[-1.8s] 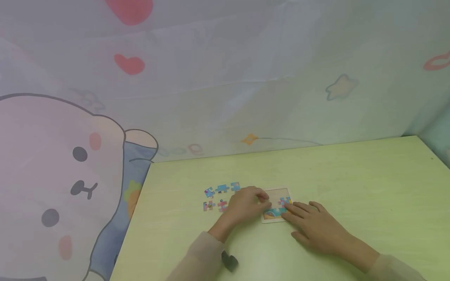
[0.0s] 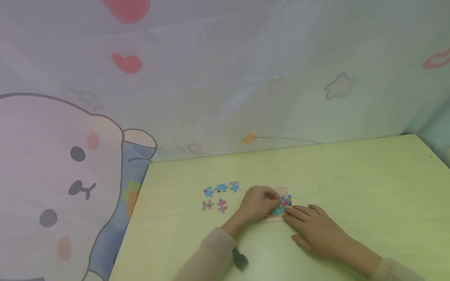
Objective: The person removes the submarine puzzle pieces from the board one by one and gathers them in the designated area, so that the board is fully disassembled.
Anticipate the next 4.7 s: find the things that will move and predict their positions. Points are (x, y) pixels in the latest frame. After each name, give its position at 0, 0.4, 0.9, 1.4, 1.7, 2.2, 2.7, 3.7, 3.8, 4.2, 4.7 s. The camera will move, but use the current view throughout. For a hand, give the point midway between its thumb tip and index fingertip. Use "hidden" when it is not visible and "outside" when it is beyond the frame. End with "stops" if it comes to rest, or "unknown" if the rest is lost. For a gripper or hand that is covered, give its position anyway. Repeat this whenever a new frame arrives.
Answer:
pink and blue puzzle piece: (285, 201) (269, 195) (240, 199) (237, 202) stops
left hand: (275, 197) (260, 192) (234, 196) (229, 198) (235, 196) (260, 203) (265, 206) (265, 206) (265, 206) (265, 206) (264, 202)

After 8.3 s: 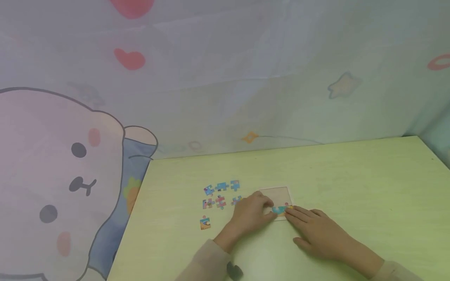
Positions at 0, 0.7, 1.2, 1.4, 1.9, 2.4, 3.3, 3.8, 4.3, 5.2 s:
teal edge puzzle piece: (278, 211) (278, 211) (280, 211) (280, 211) (279, 212) (256, 209) (222, 222) stops
left hand: (269, 206) (270, 206) (270, 204) (271, 204) (270, 204) (248, 203) (217, 215) (220, 211) (248, 208) (275, 204)

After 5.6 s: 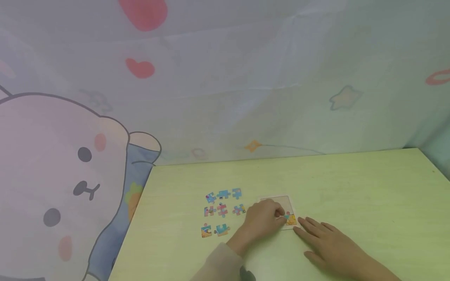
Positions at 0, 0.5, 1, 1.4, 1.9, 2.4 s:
yellow corner puzzle piece: (290, 219) (291, 219) (292, 219) (285, 220) (247, 228) (241, 229)
left hand: (280, 212) (281, 213) (283, 211) (275, 210) (241, 219) (235, 221)

